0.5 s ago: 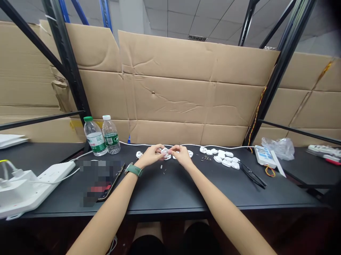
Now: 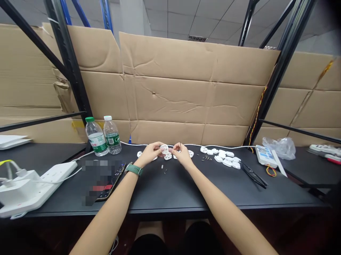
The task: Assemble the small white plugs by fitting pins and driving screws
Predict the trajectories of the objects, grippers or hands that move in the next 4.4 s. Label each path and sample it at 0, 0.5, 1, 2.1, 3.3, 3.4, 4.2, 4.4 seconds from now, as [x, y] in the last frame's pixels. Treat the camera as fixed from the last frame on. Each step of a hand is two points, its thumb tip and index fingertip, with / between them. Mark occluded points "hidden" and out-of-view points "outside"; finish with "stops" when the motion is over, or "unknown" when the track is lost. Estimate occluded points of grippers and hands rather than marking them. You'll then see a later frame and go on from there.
small white plug body: [165, 149] [142, 142] [144, 142] [165, 152] [166, 153] [166, 153] [164, 150] [160, 148]
small screwdriver: [180, 147] [142, 178] [140, 181] [183, 146] hidden hidden hidden [158, 176]
left hand: [166, 148]/[166, 147] [143, 142]/[144, 140] [144, 142]/[146, 141] [168, 154]/[168, 151] [169, 156]/[169, 154] [169, 156]/[168, 154] [166, 151]/[165, 148] [163, 147]/[161, 146]
right hand: [169, 149]/[173, 150] [147, 171]/[132, 173] [138, 177]/[134, 177] [171, 150]/[171, 149] [171, 153]/[171, 155] [171, 153]/[171, 155] [165, 157]/[166, 156] [159, 173]/[158, 172]

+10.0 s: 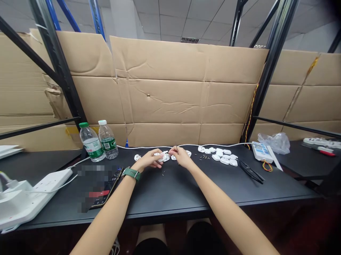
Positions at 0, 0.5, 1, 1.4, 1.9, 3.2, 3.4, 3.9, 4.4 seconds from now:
left hand: [165, 154]/[163, 157] [166, 155]/[162, 157] [168, 155]/[166, 156] [167, 153]/[167, 155] [169, 153]/[170, 155] [171, 158]/[169, 155] [171, 159]/[169, 155] [171, 156]/[170, 155] [170, 155]/[168, 155]

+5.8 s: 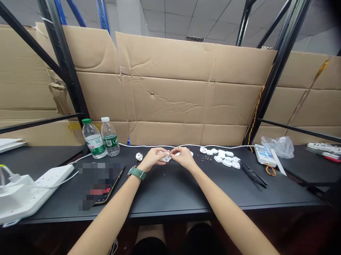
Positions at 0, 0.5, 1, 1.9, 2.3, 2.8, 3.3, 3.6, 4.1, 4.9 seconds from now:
small screwdriver: [178, 148] hidden hidden hidden hidden [179, 145] [187, 143] [187, 140] [180, 147] [180, 148]
right hand: [171, 155]/[170, 155] [170, 155]/[170, 156] [171, 155]/[171, 157] [171, 158]/[171, 159] [171, 158]/[172, 159] [182, 151]/[182, 145] [185, 150]/[181, 144] [181, 146]/[181, 139] [180, 143]/[180, 145] [180, 144]/[179, 147]

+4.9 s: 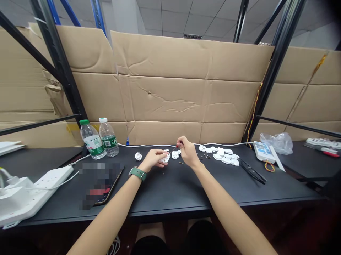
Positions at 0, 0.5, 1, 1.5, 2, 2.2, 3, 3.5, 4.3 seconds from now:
small screwdriver: [178, 146] [178, 145] [178, 145] [178, 145] [171, 150] [171, 151] hidden hidden hidden
right hand: [179, 143]/[178, 145] [178, 143]/[177, 146] [178, 143]/[177, 145] [180, 142]/[179, 144] [171, 154]/[170, 153] [169, 156]/[169, 156] stops

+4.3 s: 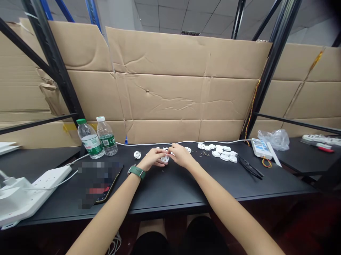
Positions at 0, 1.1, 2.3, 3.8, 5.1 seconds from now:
small screwdriver: hidden hidden hidden [177, 138] [172, 145]
right hand: [168, 154]/[169, 155] [169, 154]/[168, 154] [169, 155]/[169, 156] [178, 140]/[176, 137] [172, 146]/[168, 143]

